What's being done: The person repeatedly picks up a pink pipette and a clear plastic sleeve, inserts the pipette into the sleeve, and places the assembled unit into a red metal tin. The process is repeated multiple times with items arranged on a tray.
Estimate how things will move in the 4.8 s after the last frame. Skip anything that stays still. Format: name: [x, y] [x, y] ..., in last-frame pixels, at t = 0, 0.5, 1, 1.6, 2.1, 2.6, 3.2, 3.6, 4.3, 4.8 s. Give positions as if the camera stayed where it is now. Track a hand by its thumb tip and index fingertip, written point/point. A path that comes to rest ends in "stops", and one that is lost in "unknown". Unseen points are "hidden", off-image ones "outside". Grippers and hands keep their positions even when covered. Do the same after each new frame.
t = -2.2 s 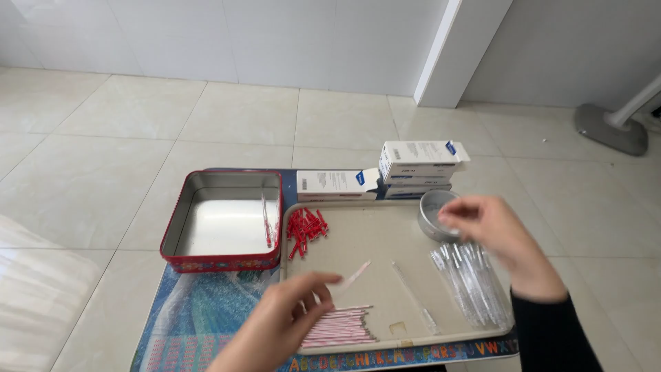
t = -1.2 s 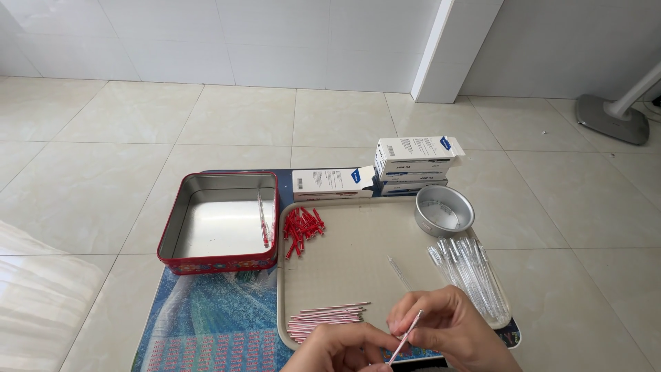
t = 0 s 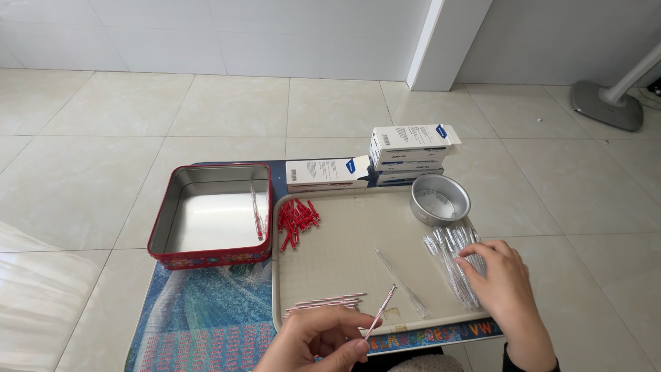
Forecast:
pink striped pen refill: [379, 314] [381, 316] [383, 318] [383, 320] [382, 321] [379, 320] [392, 330] [396, 335] hidden hidden
small metal spring: [393, 289] [394, 293] [395, 296] [397, 299] [396, 298] [391, 298] [407, 308] [412, 314] hidden hidden
bunch of clear pen barrels: [452, 269] [426, 269] [419, 273] stops
clear plastic pen barrel: hidden hidden hidden hidden [474, 284] [459, 281] [464, 269] [463, 275] [402, 274] [406, 264]
left hand: [369, 347]/[379, 326] [370, 348]/[380, 329] [370, 349]/[379, 332] [372, 351]/[380, 335] [372, 354]/[380, 336] [369, 352]/[378, 334] [379, 357]/[391, 342] [380, 363]/[389, 351] [350, 258]/[359, 252] [290, 255]/[296, 243]
right hand: [460, 261]/[460, 258] [435, 268]/[425, 263] [465, 266]/[446, 263] [430, 267]/[436, 271] [449, 291]/[443, 293] [449, 286]/[450, 276] [487, 252]/[466, 253] [487, 255]/[464, 259] [414, 266]/[398, 266] [415, 257]/[403, 259]

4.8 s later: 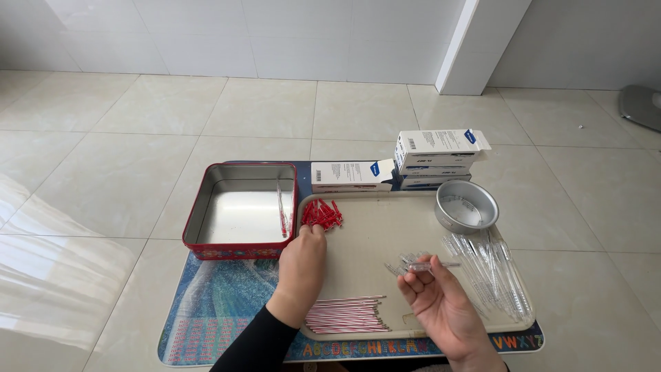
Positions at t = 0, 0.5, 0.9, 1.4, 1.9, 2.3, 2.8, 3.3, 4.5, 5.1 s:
clear plastic pen barrel: [426, 267] [429, 268] [427, 272] [432, 273] [435, 277] [434, 280] [435, 279] [431, 285] [279, 203] [277, 204]
red plastic pen clicker: hidden hidden [388, 276] [387, 277] [404, 280] [405, 287] [400, 282] [399, 290] hidden [269, 222]
left hand: [309, 251]/[315, 240] [307, 252]/[312, 243] [364, 277]/[377, 273] [364, 276]/[374, 276] [391, 283]/[383, 273] [388, 282]/[386, 276] [381, 281]/[381, 275] [384, 288]/[380, 279] [272, 210]/[266, 210] [330, 301]/[326, 295]
right hand: [435, 260]/[422, 262] [436, 260]/[421, 263] [432, 263]/[416, 266] [428, 268]/[412, 269] [426, 272]/[408, 274] [426, 280]/[408, 282] [419, 278]/[407, 277] [413, 285]/[398, 284] [447, 280]/[435, 271] [445, 298]/[444, 294]

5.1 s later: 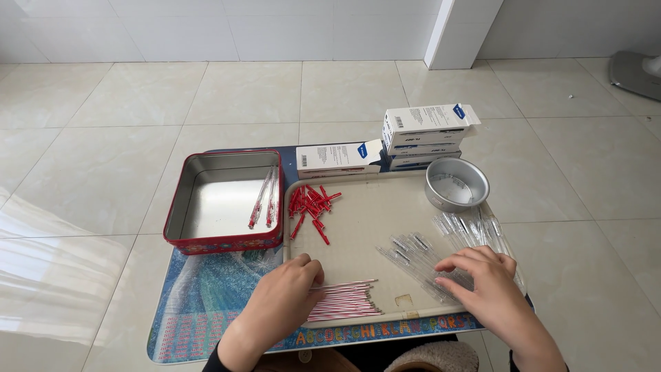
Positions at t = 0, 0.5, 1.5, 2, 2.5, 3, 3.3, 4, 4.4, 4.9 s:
pink striped pen refill: [345, 284] [338, 281] [313, 231] [314, 235] [330, 255] [351, 254] hidden hidden hidden hidden
clear plastic pen barrel: hidden [420, 268] [394, 256] [409, 250] [412, 242] [398, 245] [391, 236] [383, 239] [382, 245] [383, 238]
red plastic pen clicker: [321, 232] [321, 232] [321, 232] [321, 232] [321, 232] [321, 232] [321, 232] [326, 251] [317, 252] [327, 245]
left hand: [321, 293]/[316, 287] [318, 286]/[314, 289] [306, 251]/[309, 258] [298, 254]/[298, 259] [294, 265]/[293, 265] [315, 262]/[316, 263] [339, 248]/[334, 217] [308, 253]/[319, 254] [293, 256]/[301, 255] [309, 254]/[311, 251]
right hand: [436, 282]/[436, 278] [416, 280]/[419, 270] [390, 260]/[390, 253] [402, 253]/[401, 247] [411, 243]/[406, 239] [394, 248]/[393, 242] [395, 237]/[390, 230] [389, 240]/[388, 232] [374, 253]/[372, 241] [380, 243]/[375, 236]

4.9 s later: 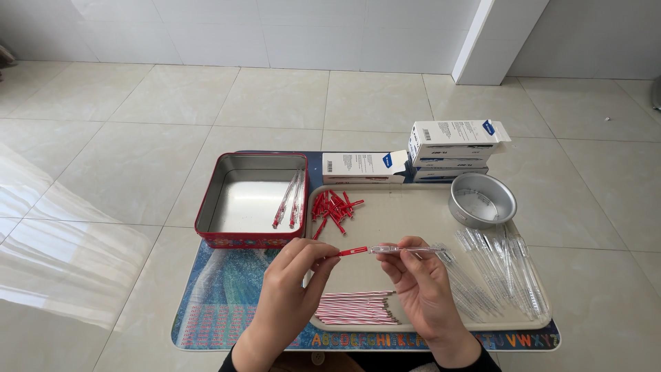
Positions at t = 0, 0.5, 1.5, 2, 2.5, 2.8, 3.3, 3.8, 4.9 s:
clear plastic pen barrel: [407, 249] [407, 252] [420, 253] [415, 255] [415, 254] [417, 258] [409, 257] [414, 249] [414, 253]
red plastic pen clicker: [352, 251] [355, 255] [388, 253] [376, 255] [378, 253] [383, 259] [382, 258] [389, 247] [386, 251]
left hand: [334, 259]/[336, 255] [338, 260]/[340, 257] [369, 292]/[365, 270] unknown
right hand: [403, 254]/[399, 246] [400, 256]/[396, 248] [400, 257]/[396, 252] [399, 260]/[396, 252] [399, 260]/[396, 252] [398, 261]/[394, 255] [391, 261]/[387, 255] [410, 250]/[403, 242] [407, 252]/[405, 247]

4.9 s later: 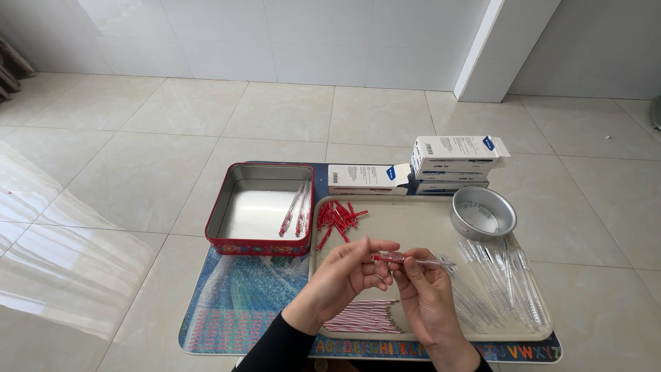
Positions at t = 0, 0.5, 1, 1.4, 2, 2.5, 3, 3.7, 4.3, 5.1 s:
clear plastic pen barrel: [414, 260] [290, 189] [294, 210] stops
red plastic pen clicker: [387, 258] [281, 203] [288, 215] [293, 224] stops
pink striped pen refill: hidden hidden hidden [361, 298] [366, 297] [364, 270] [346, 238] [341, 251] [344, 255] hidden
clear plastic pen barrel: hidden hidden hidden hidden hidden [442, 293] [422, 287] [415, 257] stops
left hand: [368, 240]/[399, 247] [287, 209]/[291, 199] [287, 219]/[288, 225] [347, 285]/[342, 279] [347, 292]/[342, 295] [341, 277]/[338, 283] [325, 251]/[330, 250] [316, 254]/[324, 249] [320, 257]/[328, 253] [331, 253]/[344, 236]
right hand: [408, 260]/[406, 255] [416, 256]/[409, 241] [413, 256]/[410, 242] [406, 259]/[402, 245] [421, 274]/[420, 267] [439, 303]/[443, 300] [431, 298]/[425, 289] [434, 260]/[424, 261] [431, 263]/[422, 261] [428, 266]/[417, 260]

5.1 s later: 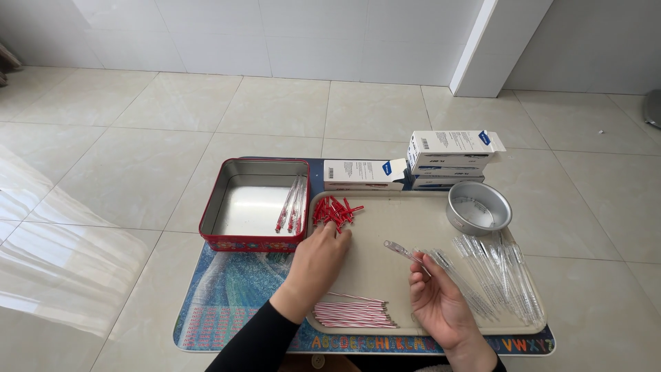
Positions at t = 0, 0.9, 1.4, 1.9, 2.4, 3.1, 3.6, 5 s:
clear plastic pen barrel: [411, 256] [404, 260] [404, 260] [405, 260] [404, 268] stops
red plastic pen clicker: hidden [360, 255] [363, 254] [370, 257] [369, 268] [367, 267] [360, 273] [362, 266]
left hand: [331, 250]/[344, 232] [349, 250]/[352, 257] [352, 250]/[354, 255] [350, 249]/[368, 238] [362, 271]/[381, 263] [375, 274]/[379, 270] [378, 275]/[381, 276] [378, 270]/[377, 269]
right hand: [427, 262]/[417, 256] [417, 264]/[408, 256] [415, 265]/[406, 256] [416, 265]/[405, 257] [410, 269]/[399, 262] [400, 274]/[391, 266] stops

